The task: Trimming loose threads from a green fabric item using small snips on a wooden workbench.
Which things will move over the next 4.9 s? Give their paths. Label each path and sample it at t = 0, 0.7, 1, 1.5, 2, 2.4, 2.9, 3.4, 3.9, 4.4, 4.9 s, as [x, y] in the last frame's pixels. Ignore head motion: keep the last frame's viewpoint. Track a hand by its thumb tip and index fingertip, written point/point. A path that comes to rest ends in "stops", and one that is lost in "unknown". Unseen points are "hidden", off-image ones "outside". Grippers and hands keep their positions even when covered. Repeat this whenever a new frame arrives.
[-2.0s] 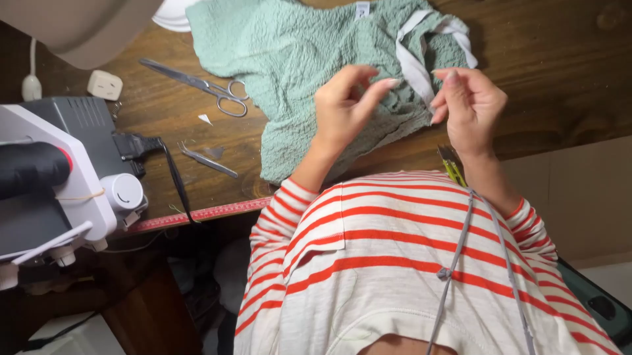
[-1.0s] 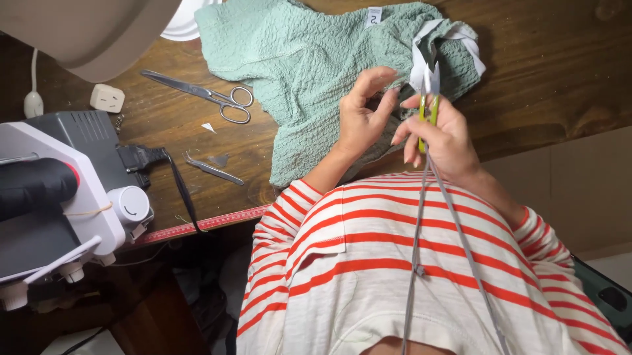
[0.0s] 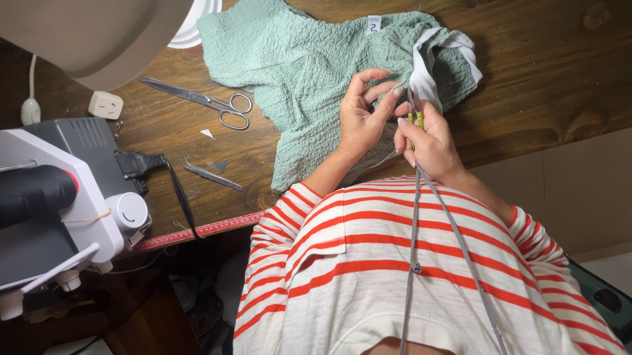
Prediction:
yellow thread snips: [415, 115] [425, 120] [453, 109] [436, 98] [431, 114] [428, 125] [430, 125] stops
left hand: [401, 91]/[386, 69] [400, 95]/[389, 75] [393, 91]/[386, 76] [404, 91]/[398, 94] [409, 95]/[412, 92] [409, 97]/[413, 88] [410, 95]/[414, 89] [414, 99]/[419, 93] stops
right hand: [401, 120]/[397, 111] [424, 93]/[410, 121] [426, 105]/[438, 95] [417, 84]/[420, 115] [483, 102]/[443, 110] [432, 101]/[405, 124] [431, 101]/[408, 126] [431, 97]/[418, 128] [434, 101]/[419, 131] [429, 98]/[418, 128] [426, 100]/[419, 132]

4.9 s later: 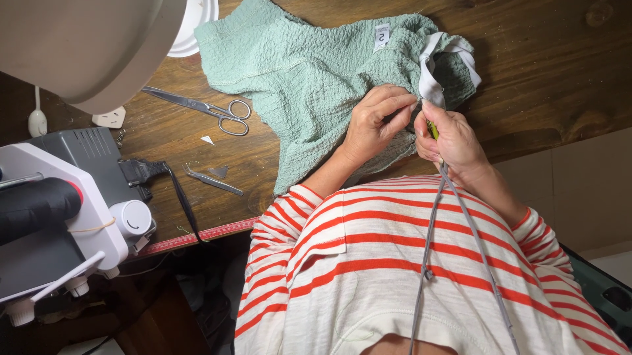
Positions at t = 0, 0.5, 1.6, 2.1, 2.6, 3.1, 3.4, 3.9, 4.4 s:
yellow thread snips: [432, 128] [432, 128] [432, 129] [435, 129] [433, 126] [433, 128] [465, 107] [442, 97] [490, 97]
left hand: [413, 105]/[417, 98] [413, 106]/[416, 100] [412, 104]/[414, 100] [410, 101]/[412, 96] [412, 104]/[414, 100] [412, 105]/[414, 101] [406, 105]/[408, 104] [405, 121]/[395, 105] [410, 102]/[414, 92]
right hand: [425, 103]/[418, 134] [427, 102]/[417, 133] [431, 102]/[418, 132] [434, 101]/[421, 133] [428, 99]/[420, 131] [424, 103]/[422, 135] [437, 101]/[446, 110] [416, 94]/[417, 97] [473, 82]/[462, 84]

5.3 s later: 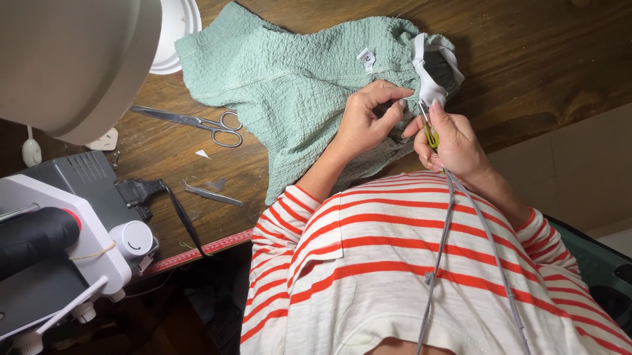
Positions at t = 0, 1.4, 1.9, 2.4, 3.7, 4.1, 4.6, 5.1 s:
yellow thread snips: [430, 130] [454, 93] [447, 95] [447, 102] [434, 97] [433, 97] hidden hidden
left hand: [401, 99]/[412, 89] [391, 97]/[398, 92] [404, 98]/[405, 87] [387, 78]/[399, 76] [414, 108]/[413, 84] [415, 109]/[414, 85] stops
right hand: [435, 101]/[408, 128] [429, 85]/[429, 88] [425, 84]/[422, 93] [424, 94]/[422, 100] [435, 97]/[457, 125] [433, 94]/[444, 121] [424, 98]/[447, 120] [425, 98]/[449, 117]

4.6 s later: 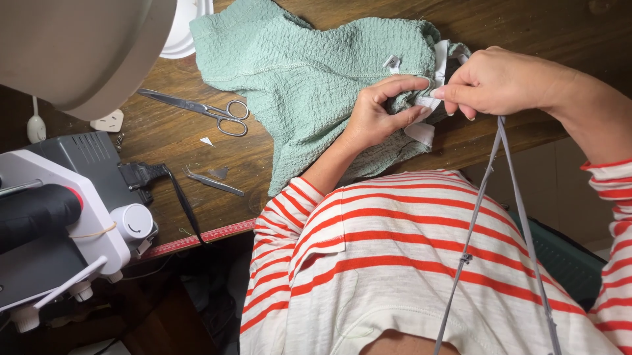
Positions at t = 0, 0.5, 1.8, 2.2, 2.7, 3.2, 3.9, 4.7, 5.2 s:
green textured garment with white trim: [320, 83] [319, 84] [310, 76] stops
yellow thread snips: hidden hidden [444, 93] [453, 94] [458, 107] [436, 92] hidden hidden [435, 97]
left hand: [424, 110]/[426, 85] [424, 110]/[428, 83] [404, 104]/[411, 80] [414, 95]/[419, 56] [413, 98]/[421, 74] [419, 104]/[427, 71] [424, 109]/[433, 75] [425, 113]/[436, 76] [421, 113]/[432, 72]
right hand: [434, 95]/[455, 119] [434, 95]/[457, 117] [408, 99]/[433, 72] [421, 96]/[439, 77] [447, 119]/[442, 93] [444, 87]/[472, 117] [434, 90]/[465, 108] [433, 92]/[472, 111] [443, 99]/[465, 111]

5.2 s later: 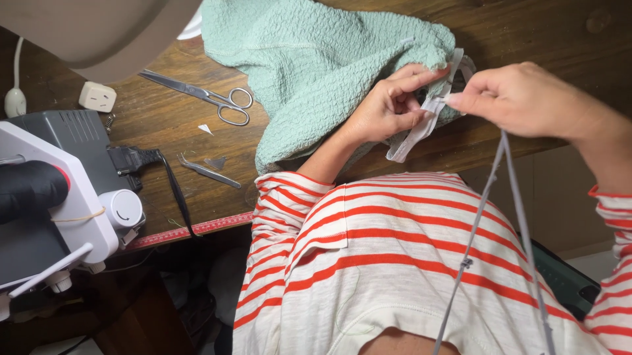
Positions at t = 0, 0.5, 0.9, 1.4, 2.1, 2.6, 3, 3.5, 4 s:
right hand: [452, 101]/[471, 114] [447, 93]/[465, 123] [439, 95]/[470, 120] [452, 96]/[477, 125] [437, 100]/[483, 120] [445, 101]/[479, 129] [440, 99]/[474, 126] stops

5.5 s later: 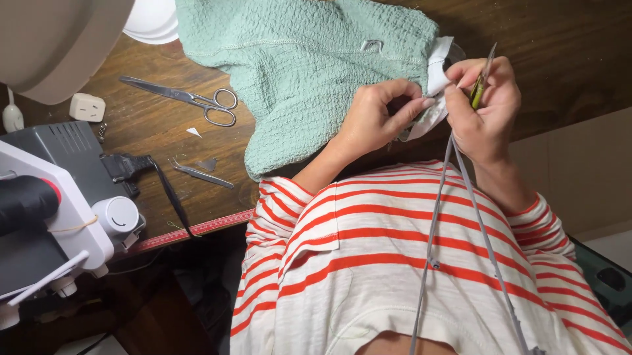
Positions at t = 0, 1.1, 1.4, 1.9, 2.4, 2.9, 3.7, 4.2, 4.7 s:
green textured garment with white trim: [311, 74] [315, 69] [319, 67] stops
yellow thread snips: [480, 86] [489, 117] [454, 126] [453, 124] [452, 118] [454, 120] [454, 118] [453, 118] [479, 100]
left hand: [428, 102]/[418, 107] [437, 93]/[442, 83] [443, 90]/[447, 78] [442, 92]/[447, 82] [444, 95]/[448, 87] [441, 92]/[445, 83] [439, 93]/[444, 86] [440, 94]/[444, 88] [434, 88]/[438, 84]
right hand: [451, 84]/[466, 85] [506, 99]/[462, 100] [471, 98]/[430, 124] [471, 94]/[432, 122] [463, 90]/[438, 123] [459, 90]/[439, 127] [460, 87]/[442, 127] [459, 87]/[446, 129] [454, 86]/[466, 77]

